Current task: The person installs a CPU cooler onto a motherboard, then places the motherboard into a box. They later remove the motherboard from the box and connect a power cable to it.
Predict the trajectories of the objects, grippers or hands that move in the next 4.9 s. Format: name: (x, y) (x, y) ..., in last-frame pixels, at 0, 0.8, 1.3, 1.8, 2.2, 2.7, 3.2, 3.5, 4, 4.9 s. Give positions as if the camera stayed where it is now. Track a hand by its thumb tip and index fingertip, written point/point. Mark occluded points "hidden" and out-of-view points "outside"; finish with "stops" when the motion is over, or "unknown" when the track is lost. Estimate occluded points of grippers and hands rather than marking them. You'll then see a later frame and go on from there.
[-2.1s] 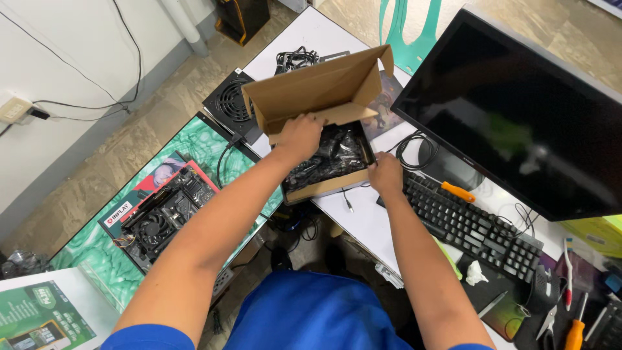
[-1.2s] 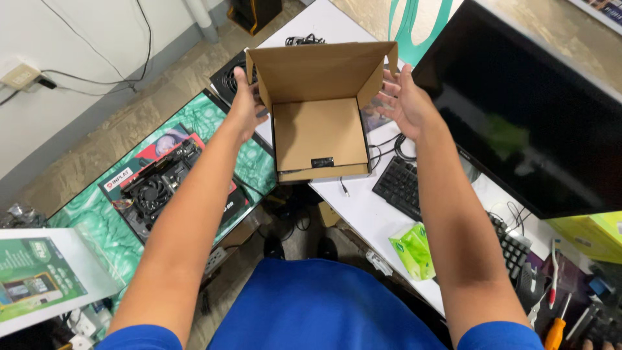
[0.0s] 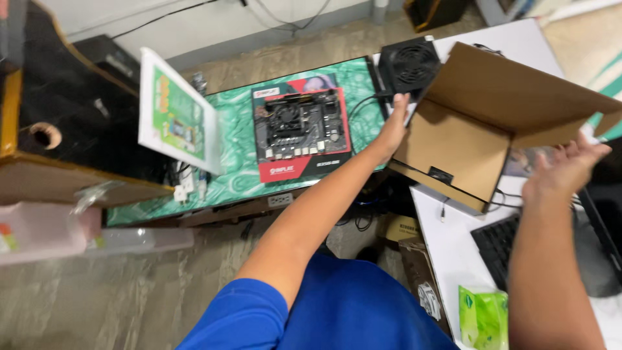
Inplay B350 motherboard box: (471, 136) (479, 135) (467, 153) (481, 126) (474, 133) (466, 132) stops
motherboard with CPU cooler: (301, 124) (301, 124) (301, 124) (301, 124) (301, 124) (301, 124) (301, 124) (299, 123) (300, 120) (308, 91)
left hand: (403, 89)/(413, 86) (423, 60)/(439, 72) (401, 102)/(408, 127) (415, 81)/(421, 82) (338, 172)/(339, 172) (269, 171)/(260, 160) (312, 168)/(315, 145) (312, 168)/(316, 145) (308, 172)/(314, 141) (300, 122)/(311, 98)
right hand: (611, 140)/(581, 115) (600, 148)/(565, 135) (530, 183)/(521, 176) (569, 145)/(562, 132) (526, 145)/(534, 137) (416, 150)/(414, 145) (332, 182)/(337, 144) (334, 192)/(338, 177) (320, 186)/(318, 170) (311, 159)/(315, 157)

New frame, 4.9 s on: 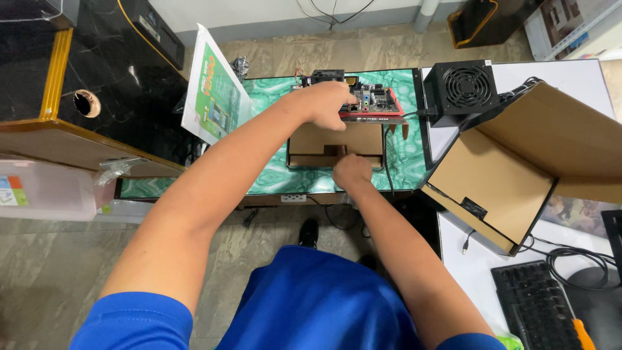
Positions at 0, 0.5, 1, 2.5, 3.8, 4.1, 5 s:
Inplay B350 motherboard box: (513, 170) (513, 170) (513, 170) (503, 174) (525, 175) (502, 189) (483, 198)
motherboard with CPU cooler: (355, 97) (362, 96) (346, 103) (335, 135) stops
left hand: (340, 128)/(354, 105) (341, 122)/(356, 101) (340, 138)/(354, 115) (440, 199)/(453, 186) (467, 86)/(471, 104) (461, 156)/(444, 149) (422, 195)/(402, 183)
right hand: (339, 165)/(342, 163) (354, 130)/(354, 112) (321, 121)/(324, 100) (525, 244)/(520, 223) outside (541, 235)/(552, 220) (486, 253)/(487, 257)

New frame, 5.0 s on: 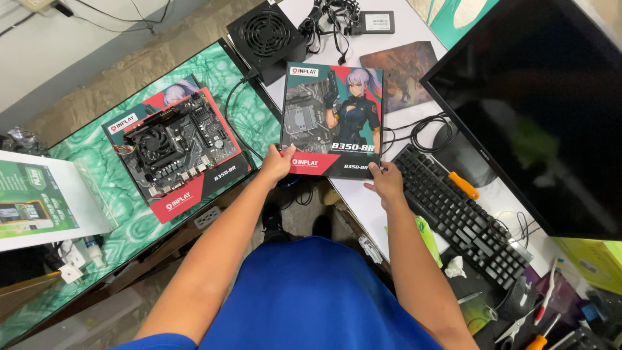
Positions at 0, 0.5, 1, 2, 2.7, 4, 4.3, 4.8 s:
Inplay B350 motherboard box: (332, 120) (333, 115) (335, 112) (335, 130) (65, 136) (57, 91) (59, 94) (69, 94)
Inplay B350 motherboard box: (177, 149) (177, 149) (177, 149) (177, 149) (177, 149) (208, 177) stops
motherboard with CPU cooler: (178, 144) (178, 144) (178, 144) (178, 144) hidden (212, 170) stops
left hand: (296, 145)/(279, 144) (297, 166)/(287, 127) (294, 133)/(277, 129) (309, 184)/(301, 164) (109, 200)/(110, 174) (77, 126)/(100, 120) (72, 126)/(98, 119) (79, 127)/(105, 122)
right hand: (369, 160)/(375, 161) (365, 171)/(370, 134) (380, 152)/(389, 132) (372, 161)/(360, 143) (254, 162)/(249, 167) (261, 189)/(256, 181) (244, 200)/(242, 191) (241, 192)/(242, 185)

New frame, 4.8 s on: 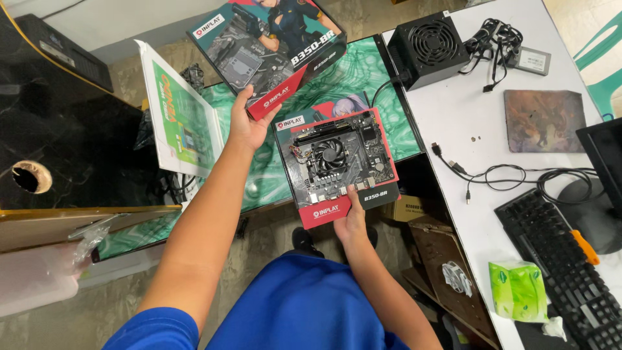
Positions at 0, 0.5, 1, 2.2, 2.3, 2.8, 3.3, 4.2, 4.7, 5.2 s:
Inplay B350 motherboard box: (269, 51) (268, 55) (279, 81) (289, 129) stops
Inplay B350 motherboard box: (335, 160) (340, 166) (366, 204) (529, 138) (530, 135) (524, 140) (511, 123) (500, 134) (525, 131) (527, 118)
motherboard with CPU cooler: (340, 156) (345, 161) (371, 204) (492, 143) (491, 142) (480, 154) (475, 141) (459, 135) (469, 135) (473, 137)
left hand: (249, 82)/(261, 83) (250, 89)/(260, 91) (259, 115)/(269, 112) (473, 242)/(480, 216) (473, 259)/(480, 232) (400, 154)/(407, 157) (410, 136)/(403, 130) (397, 139)/(389, 141) (401, 154)/(408, 117) (413, 148)/(429, 113)
right hand: (351, 186)/(347, 179) (360, 190)/(356, 182) (392, 238)/(382, 226) (495, 175)/(483, 169) (490, 174)/(478, 167) (474, 184)/(463, 176) (442, 194)/(434, 196) (468, 202)/(469, 198) (467, 200)/(488, 190) (472, 193)/(486, 194)

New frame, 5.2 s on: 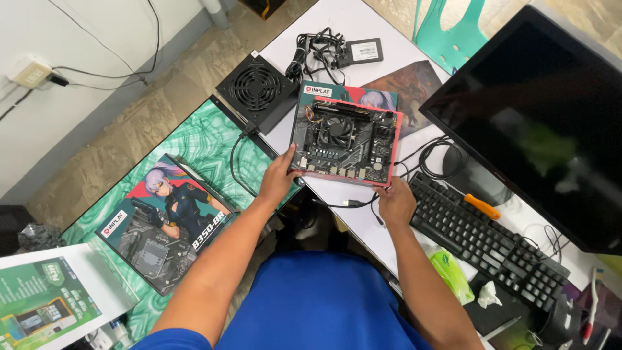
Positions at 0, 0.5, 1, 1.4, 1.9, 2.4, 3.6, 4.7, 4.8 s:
Inplay B350 motherboard box: (345, 134) (354, 133) (354, 131) (345, 119) (349, 121) (339, 112) (343, 117) (335, 106) (335, 106)
motherboard with CPU cooler: (347, 140) (358, 138) (360, 135) (351, 123) (352, 123) (342, 116) stops
bundle of black power supply cables: (318, 54) (318, 54) (318, 54) (318, 54) (318, 54) (318, 54) (311, 57) (308, 55) (304, 56)
small SSD with white label: (364, 51) (364, 51) (364, 51) (364, 51) (364, 51) (364, 51) (343, 46) (330, 57) (325, 58)
left hand: (302, 174)/(295, 140) (319, 192)/(310, 167) (291, 139)/(285, 121) (309, 145)/(285, 122) (316, 146)/(290, 110) (308, 159)/(291, 133) (300, 158)/(289, 136) (310, 77)/(296, 63) (305, 78)/(296, 68)
right hand: (375, 188)/(387, 183) (405, 171)/(414, 156) (415, 153)/(418, 142) (405, 139)/(407, 129) (398, 147)/(402, 133) (366, 62)/(361, 59) (343, 63)/(327, 40) (333, 76)/(321, 36) (324, 77)/(315, 35)

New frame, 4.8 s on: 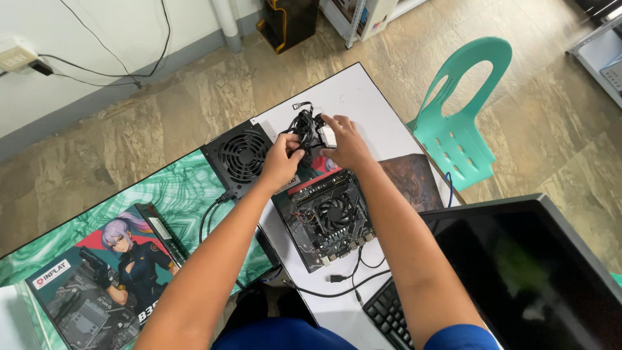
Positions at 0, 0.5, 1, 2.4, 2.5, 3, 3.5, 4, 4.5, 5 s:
bundle of black power supply cables: (307, 131) (306, 131) (308, 130) (313, 136) (311, 136) (309, 137) (308, 137) (319, 131) (328, 131) (327, 132)
left hand: (304, 152)/(297, 139) (317, 146)/(314, 135) (322, 156)/(319, 149) (318, 161)/(320, 151) (317, 163)/(319, 152) (316, 167)/(317, 155) (313, 162)/(316, 151) (321, 146)/(323, 134) (326, 123)/(329, 127) (325, 123)/(327, 128)
right hand: (323, 155)/(323, 115) (332, 145)/(322, 118) (331, 169)/(307, 155) (332, 158)/(334, 144) (332, 160)/(334, 145) (330, 161)/(332, 147) (332, 157)/(333, 144) (335, 151)/(332, 136) (342, 124)/(340, 133) (341, 120)/(340, 133)

